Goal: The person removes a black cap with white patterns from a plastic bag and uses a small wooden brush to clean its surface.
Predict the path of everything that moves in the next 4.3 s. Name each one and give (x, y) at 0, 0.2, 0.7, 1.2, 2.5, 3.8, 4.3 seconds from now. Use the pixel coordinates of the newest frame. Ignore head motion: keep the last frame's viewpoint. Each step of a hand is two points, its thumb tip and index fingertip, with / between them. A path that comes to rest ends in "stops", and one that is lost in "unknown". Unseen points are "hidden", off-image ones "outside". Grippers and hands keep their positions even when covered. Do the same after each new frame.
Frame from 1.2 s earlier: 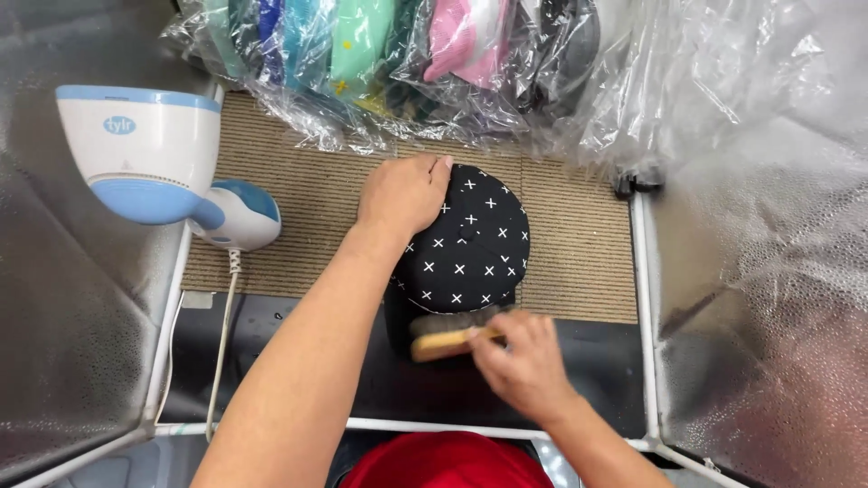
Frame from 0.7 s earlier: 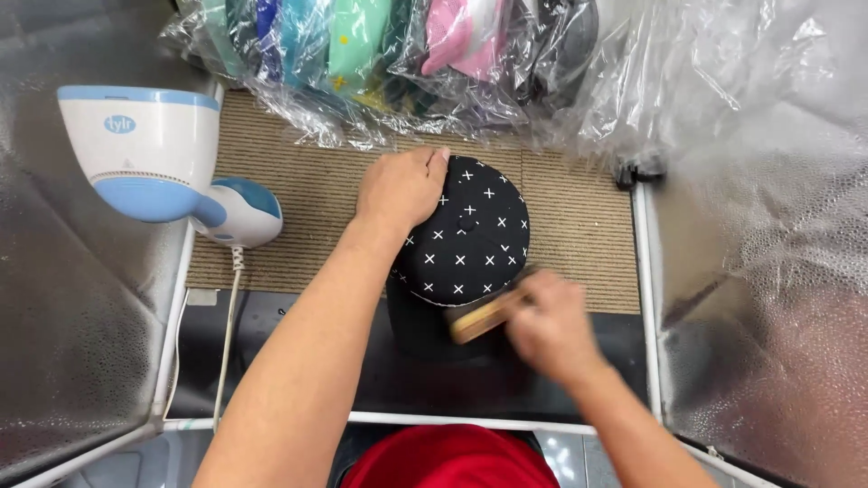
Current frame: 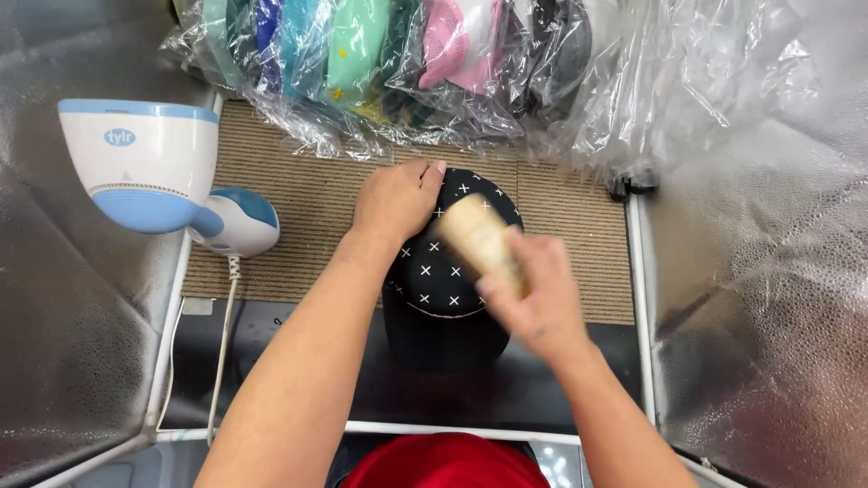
small wooden brush: (481, 244) (535, 239) (475, 243) (448, 161) (417, 174) (419, 227) (361, 246)
left hand: (442, 167)/(433, 182) (423, 175)/(421, 176) (471, 283)/(478, 233) (448, 189)/(431, 169) (424, 215)/(415, 180) (399, 256)/(379, 221) (363, 262)/(357, 252)
right hand: (496, 282)/(519, 239) (538, 253)/(552, 245) (476, 282)/(537, 211) (441, 313)/(504, 255) (442, 311)/(505, 259) stops

